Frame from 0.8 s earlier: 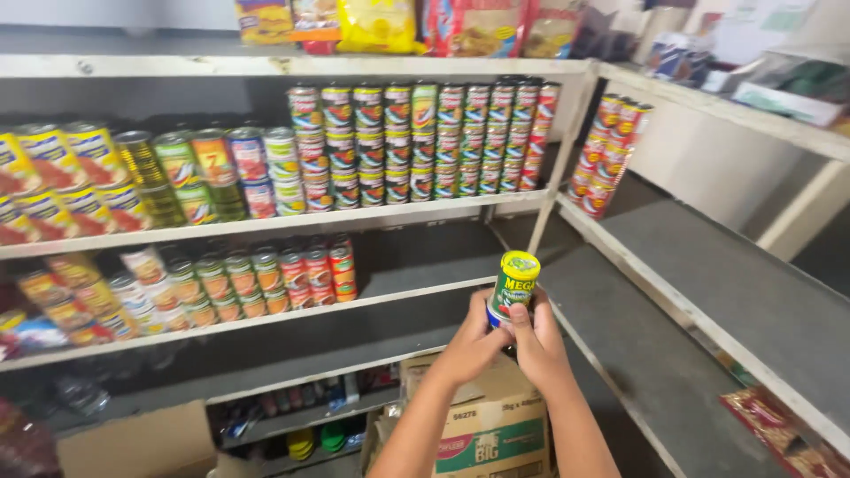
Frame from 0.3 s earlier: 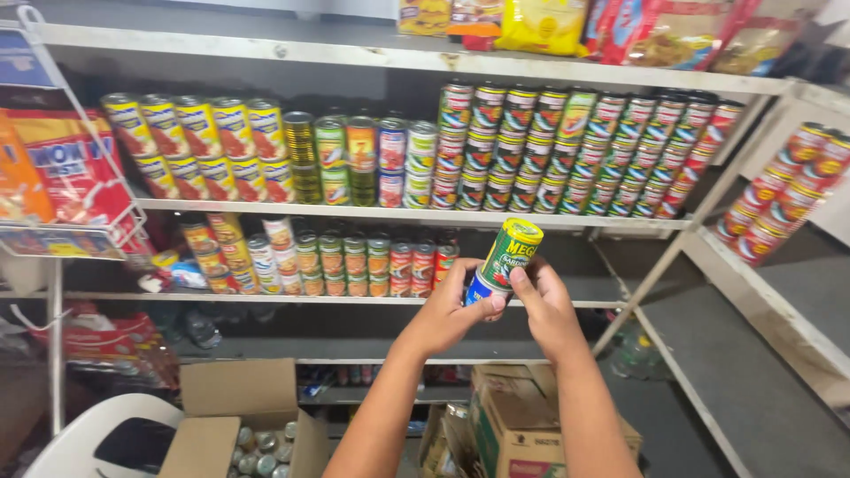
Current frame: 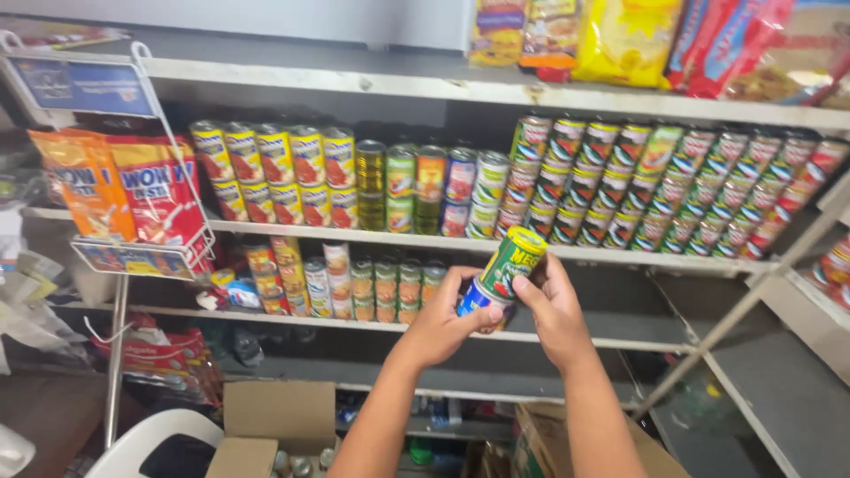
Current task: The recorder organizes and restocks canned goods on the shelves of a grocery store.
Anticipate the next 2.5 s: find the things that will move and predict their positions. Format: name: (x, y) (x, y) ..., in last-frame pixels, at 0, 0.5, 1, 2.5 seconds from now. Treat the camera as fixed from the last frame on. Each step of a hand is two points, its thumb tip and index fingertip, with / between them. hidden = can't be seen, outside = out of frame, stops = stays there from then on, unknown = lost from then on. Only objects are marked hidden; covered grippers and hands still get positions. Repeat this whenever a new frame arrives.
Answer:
green Mega sardines can with yellow lid: (513, 263) (468, 221) (484, 196) (395, 126)
blue can with silver lid: (478, 303) (422, 263) (399, 140) (310, 182)
left hand: (498, 308)/(485, 279) (431, 275)/(425, 242) (405, 141)/(386, 114) (308, 174)/(300, 158)
right hand: (520, 279)/(520, 249) (471, 227)/(480, 202) (488, 199)/(494, 175) (381, 134)/(414, 131)

